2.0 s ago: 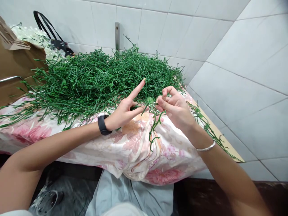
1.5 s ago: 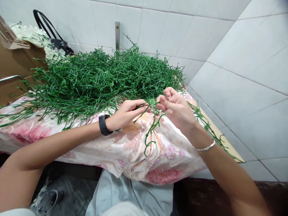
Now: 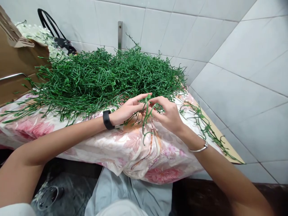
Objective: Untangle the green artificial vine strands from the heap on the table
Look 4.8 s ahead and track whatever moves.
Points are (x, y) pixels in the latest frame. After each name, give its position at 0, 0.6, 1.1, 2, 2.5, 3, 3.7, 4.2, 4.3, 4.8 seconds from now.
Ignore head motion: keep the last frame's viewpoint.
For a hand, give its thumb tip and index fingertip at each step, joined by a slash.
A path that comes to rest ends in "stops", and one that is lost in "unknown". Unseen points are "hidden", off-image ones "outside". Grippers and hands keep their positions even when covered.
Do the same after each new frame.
green artificial vine sprig: (147, 112) (150, 110) (154, 116) (139, 102) (139, 104) (142, 104) (148, 115) (148, 116) (149, 116) (148, 114)
left hand: (149, 104)/(153, 93) (149, 101)/(154, 101) (150, 104)/(149, 111) (142, 90)/(148, 94) (145, 94)/(152, 92) (145, 94)/(152, 93) (149, 103)/(157, 96) (149, 105)/(158, 97) (149, 105)/(158, 98) (149, 101)/(154, 97)
right hand: (148, 107)/(149, 106) (154, 104)/(147, 103) (160, 98)/(163, 95) (180, 93)/(175, 92) (186, 88)/(184, 78) (183, 88)/(181, 84) (145, 112)/(148, 105) (146, 110)/(149, 107) (148, 109)/(149, 107) (150, 105)/(150, 105)

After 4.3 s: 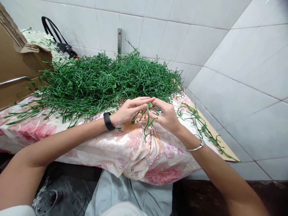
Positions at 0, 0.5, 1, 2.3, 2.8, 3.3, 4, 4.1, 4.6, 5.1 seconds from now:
green artificial vine sprig: (148, 117) (147, 115) (152, 114) (155, 115) (158, 117) (159, 114) (145, 106) (145, 108) (142, 109) (142, 109)
left hand: (148, 106)/(156, 99) (148, 102)/(153, 98) (149, 105)/(150, 105) (148, 107)/(146, 110) (145, 107)/(146, 109) (145, 105)/(146, 106) (140, 100)/(141, 100) (141, 100)/(143, 100) (142, 100)/(144, 100) (144, 101)/(142, 100)
right hand: (147, 110)/(148, 108) (149, 106)/(149, 106) (152, 105)/(151, 107) (155, 104)/(159, 97) (163, 106)/(159, 98) (163, 103)/(161, 97) (184, 93)/(184, 89) (174, 98)/(172, 94) (184, 88)/(180, 87) (148, 101)/(146, 100)

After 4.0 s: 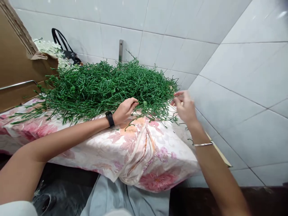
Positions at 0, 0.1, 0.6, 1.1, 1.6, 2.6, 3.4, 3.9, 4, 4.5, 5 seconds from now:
green artificial vine sprig: (141, 110) (142, 112) (139, 113) (138, 113) (136, 112) (142, 111) (138, 113) (142, 108) (138, 102) (137, 102) (145, 102)
left hand: (137, 104)/(138, 105) (138, 105)/(139, 104) (139, 104)/(141, 105) (140, 105)/(139, 104) (140, 106)/(137, 104) (139, 105)/(138, 102) (140, 109)/(135, 107) (141, 105)/(138, 108) (140, 105)/(138, 111) stops
right hand: (178, 99)/(177, 96) (168, 103)/(167, 100) (176, 95)/(172, 94) (144, 105)/(142, 105) (137, 110)/(137, 112) (143, 107)/(141, 105) (140, 111)/(136, 106) (146, 104)/(143, 97) (148, 102)/(147, 94) (154, 97)/(150, 92) (154, 96)/(150, 92)

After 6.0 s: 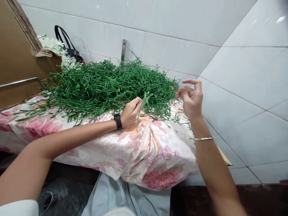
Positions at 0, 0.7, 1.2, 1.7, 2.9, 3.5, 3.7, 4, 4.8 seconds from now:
green artificial vine sprig: (144, 102) (140, 114) (149, 125) (150, 122) (151, 121) (153, 124) (144, 126) (138, 113) (151, 128)
left hand: (144, 102)/(142, 108) (143, 105)/(144, 113) (152, 113)/(150, 106) (150, 109)/(150, 106) (150, 110)/(155, 111) (149, 115)/(152, 116) (150, 110)/(150, 111) (152, 110)/(150, 113) (150, 117)/(150, 118)
right hand: (183, 88)/(186, 83) (161, 100)/(161, 94) (154, 103)/(157, 96) (154, 106)/(157, 100) (157, 113)/(158, 113) (153, 115)/(155, 120) (156, 114)/(157, 108) (155, 118)/(153, 113) (154, 117)/(156, 123)

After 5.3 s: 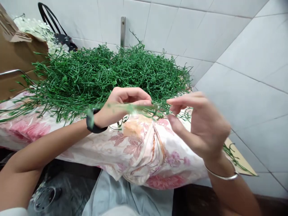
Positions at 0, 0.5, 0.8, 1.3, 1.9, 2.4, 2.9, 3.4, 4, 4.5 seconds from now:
green artificial vine sprig: (137, 110) (143, 111) (158, 131) (148, 129) (148, 132) (150, 136) (145, 116) (152, 101) (149, 95) (160, 80)
left hand: (151, 105)/(151, 106) (155, 113)/(155, 114) (150, 116)/(153, 115) (148, 116)/(149, 111) (150, 119)/(151, 115) (151, 123)/(155, 116) (146, 100)/(140, 86) (139, 87)/(127, 93) (137, 88)/(134, 89) (138, 90)/(136, 83)
right hand: (168, 117)/(169, 102) (163, 115)/(162, 116) (160, 114)/(161, 120) (213, 90)/(209, 91) (226, 128)/(217, 125) (162, 126)/(159, 123) (176, 93)/(172, 98) (152, 94)/(143, 89) (150, 102)/(146, 93) (182, 76)/(179, 67)

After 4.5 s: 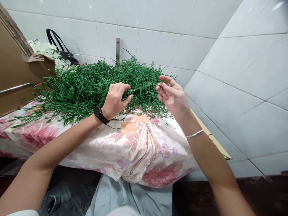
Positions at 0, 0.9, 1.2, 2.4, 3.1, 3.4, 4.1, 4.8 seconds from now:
green artificial vine sprig: (148, 88) (172, 81) (170, 76) (123, 85) (136, 96) (138, 96) (135, 97) (132, 105)
left hand: (132, 95)/(131, 90) (128, 90)/(125, 80) (136, 102)/(131, 82) (125, 82)/(128, 79) (137, 101)/(139, 100) (137, 99)/(137, 100) (138, 102)/(138, 99) (142, 106)/(137, 106)
right hand: (162, 84)/(160, 78) (171, 87)/(171, 67) (170, 82)/(176, 62) (134, 127)/(128, 124) (148, 98)/(149, 92) (152, 94)/(154, 90) (148, 98)/(149, 94) (144, 104)/(141, 103)

